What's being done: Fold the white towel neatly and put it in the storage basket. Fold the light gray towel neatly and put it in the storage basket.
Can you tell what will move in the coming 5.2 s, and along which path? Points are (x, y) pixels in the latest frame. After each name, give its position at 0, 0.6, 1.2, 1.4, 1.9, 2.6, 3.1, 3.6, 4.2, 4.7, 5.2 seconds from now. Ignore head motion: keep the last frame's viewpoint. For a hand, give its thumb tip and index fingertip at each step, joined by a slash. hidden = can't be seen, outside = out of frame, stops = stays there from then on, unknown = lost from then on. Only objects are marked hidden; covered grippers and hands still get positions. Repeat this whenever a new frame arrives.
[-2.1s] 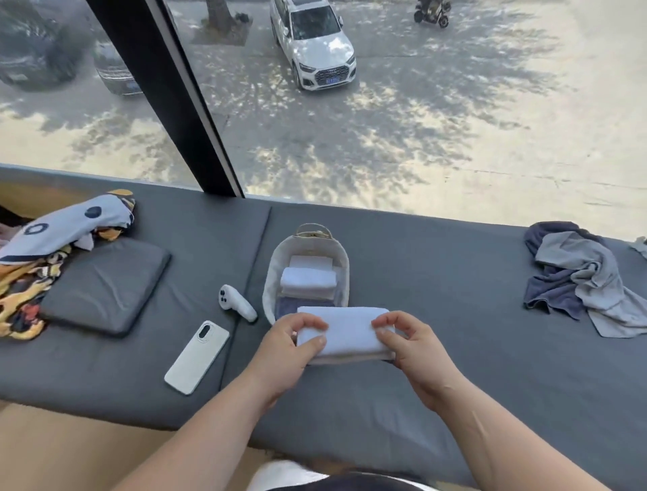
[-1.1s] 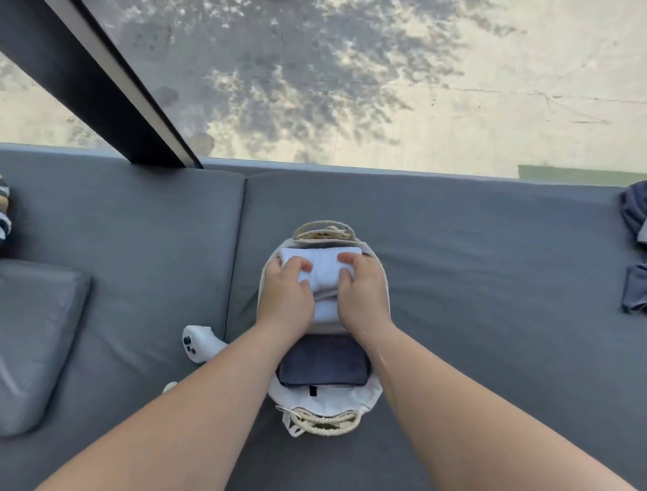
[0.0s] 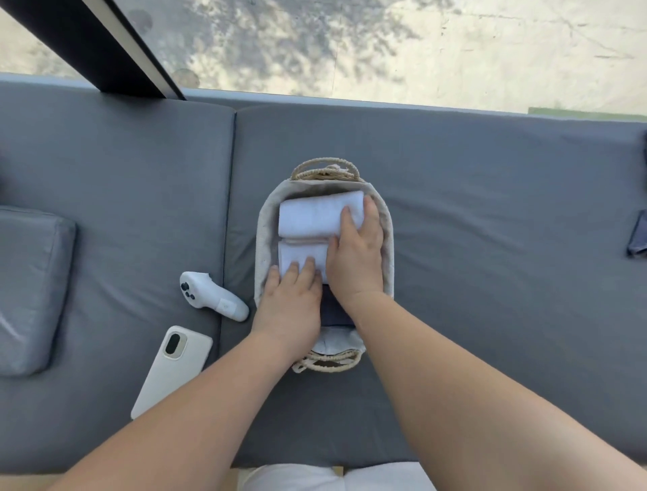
left hand: (309, 302)/(318, 261) (302, 308)/(317, 262) (312, 252)/(312, 209) (320, 253)/(312, 211) (322, 250)/(313, 210) (308, 338)/(309, 307) (518, 486)/(496, 408) outside outside outside outside
right hand: (334, 236)/(346, 207) (322, 268)/(314, 230) (331, 270)/(314, 229) (342, 257)/(348, 213) (339, 252)/(344, 208) (377, 343)/(390, 291) outside outside outside outside outside

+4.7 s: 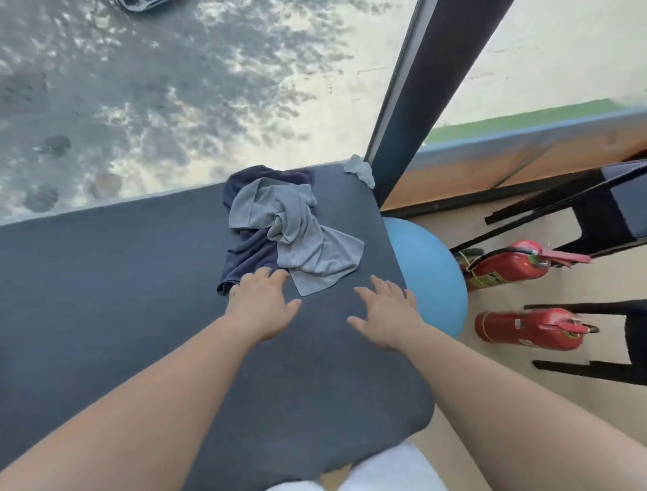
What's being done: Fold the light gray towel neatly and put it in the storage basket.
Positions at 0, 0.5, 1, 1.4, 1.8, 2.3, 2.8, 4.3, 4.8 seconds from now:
light gray towel: (293, 229) (293, 229) (294, 225) (286, 293) outside outside outside outside (315, 426)
left hand: (299, 298)/(285, 273) (312, 291)/(300, 261) (326, 310)/(314, 279) (320, 399)/(342, 349) outside outside outside outside (245, 383)/(236, 398)
right hand: (349, 315)/(357, 285) (337, 259)/(349, 248) (354, 284)/(345, 284) (358, 392)/(338, 406) outside outside outside (442, 489)/outside (385, 350)/(386, 363)

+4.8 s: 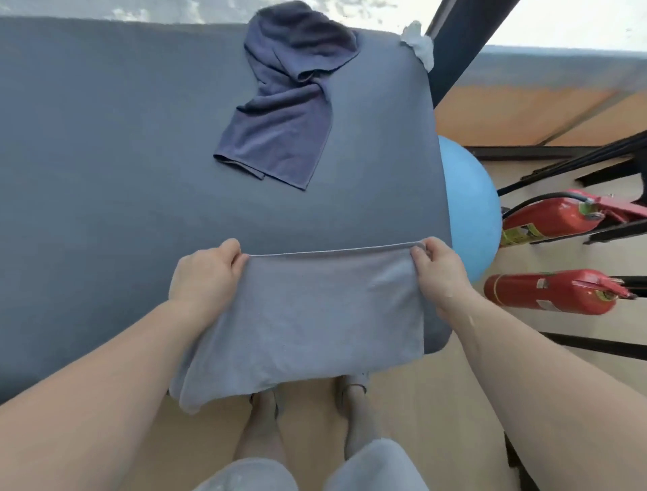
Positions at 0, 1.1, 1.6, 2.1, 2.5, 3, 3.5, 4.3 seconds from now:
light gray towel: (318, 317) (322, 272) (313, 262) (326, 259) (322, 259) (329, 255) (343, 257) (339, 248)
left hand: (242, 250)/(228, 266) (251, 226)/(238, 227) (223, 202)/(216, 188) (218, 240)/(198, 249) (215, 315)/(199, 323) (242, 327)/(231, 319) (237, 313)/(227, 326) (247, 313)/(249, 331)
right hand: (419, 248)/(418, 262) (337, 233)/(354, 198) (331, 236)/(353, 196) (265, 255)/(275, 213) (245, 269)/(258, 230) (250, 268)/(254, 251) (270, 261)/(278, 260) (264, 311)/(270, 303)

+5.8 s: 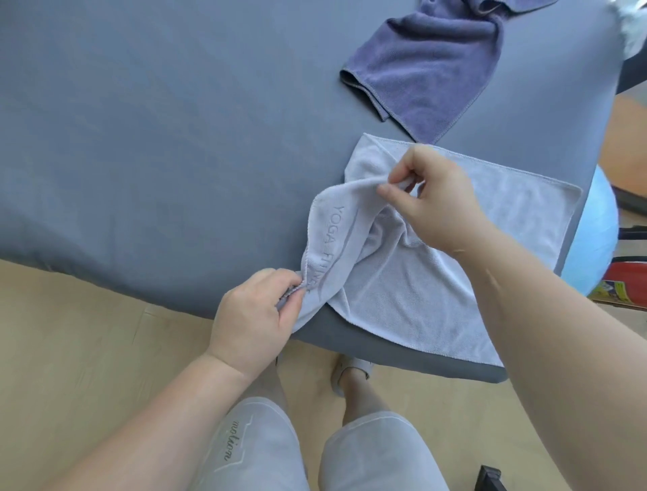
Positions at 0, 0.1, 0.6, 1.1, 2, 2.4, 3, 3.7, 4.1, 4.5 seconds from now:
light gray towel: (425, 263) (424, 263) (395, 251) (316, 229) (334, 197) (326, 195) (350, 197) (426, 235) (468, 244) (452, 249)
left hand: (297, 288)/(297, 288) (299, 294)/(295, 297) (261, 269)/(256, 274) (179, 217)/(178, 223) (162, 249)/(146, 260) (160, 255)/(149, 258) (184, 266)/(174, 265) (408, 328)/(410, 326) (506, 350)/(509, 350) (506, 341)/(507, 343)
right hand: (380, 186)/(393, 183) (375, 188)/(387, 185) (373, 183)/(366, 187) (220, 74)/(222, 59) (175, 128)/(188, 98) (170, 118)/(202, 78) (216, 104)/(235, 73) (463, 154)/(462, 122) (580, 189)/(569, 157) (557, 221)/(551, 198)

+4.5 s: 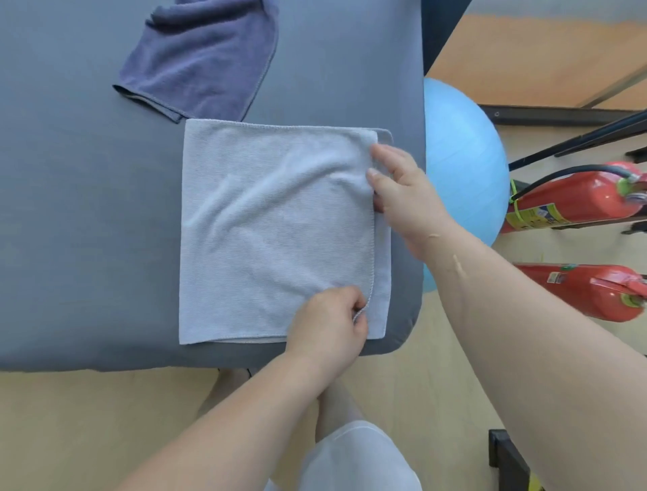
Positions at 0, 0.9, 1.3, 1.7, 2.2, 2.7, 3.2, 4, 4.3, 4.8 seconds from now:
light gray towel: (283, 229) (296, 231) (293, 231) (299, 231) (303, 231) (303, 231) (303, 231) (305, 233) (306, 234) (303, 182)
left hand: (362, 308)/(363, 310) (385, 312)/(385, 313) (382, 325)/(384, 321) (396, 335)/(398, 321) (302, 236)/(276, 179) (300, 206)/(258, 139) (272, 172)/(251, 112) (251, 126)/(234, 117) (249, 128)/(232, 122) (209, 67)/(216, 69)
right hand: (368, 168)/(368, 146) (387, 183)/(395, 152) (396, 181)/(386, 166) (395, 190)/(401, 160) (308, 249)/(341, 198) (302, 210)/(320, 155) (334, 165)/(337, 123) (352, 135)/(359, 126) (361, 132)/(364, 132) (376, 79)/(378, 76)

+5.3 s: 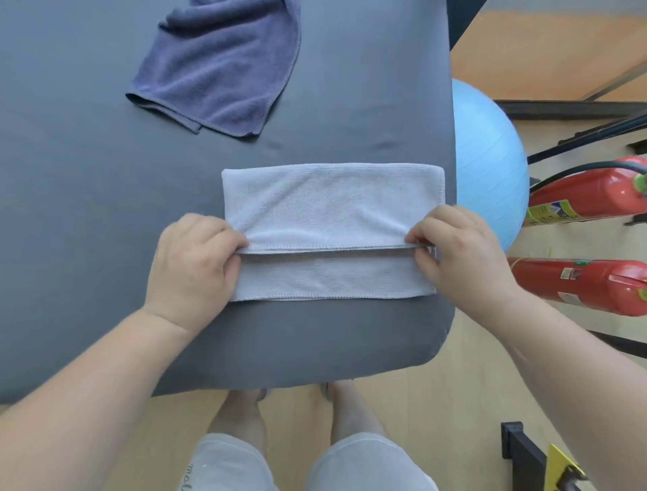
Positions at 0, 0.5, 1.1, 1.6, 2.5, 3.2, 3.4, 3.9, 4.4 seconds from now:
light gray towel: (334, 228) (335, 245) (333, 251) (334, 255) (334, 255) (325, 257) (320, 256) (318, 259) (409, 257)
left hand: (223, 247)/(235, 244) (220, 288)/(231, 285) (214, 304)/(223, 305) (273, 274)/(266, 246) (301, 255)/(245, 193) (256, 236)/(230, 219) (255, 212)/(236, 231) (249, 239)/(249, 214) (406, 237)/(410, 205)
right hand: (427, 248)/(417, 244) (432, 289)/(420, 287) (433, 304)/(424, 306) (368, 274)/(367, 261) (374, 244)/(415, 193) (297, 259)/(339, 202) (297, 258)/(339, 202) (301, 253)/(339, 202) (449, 241)/(427, 229)

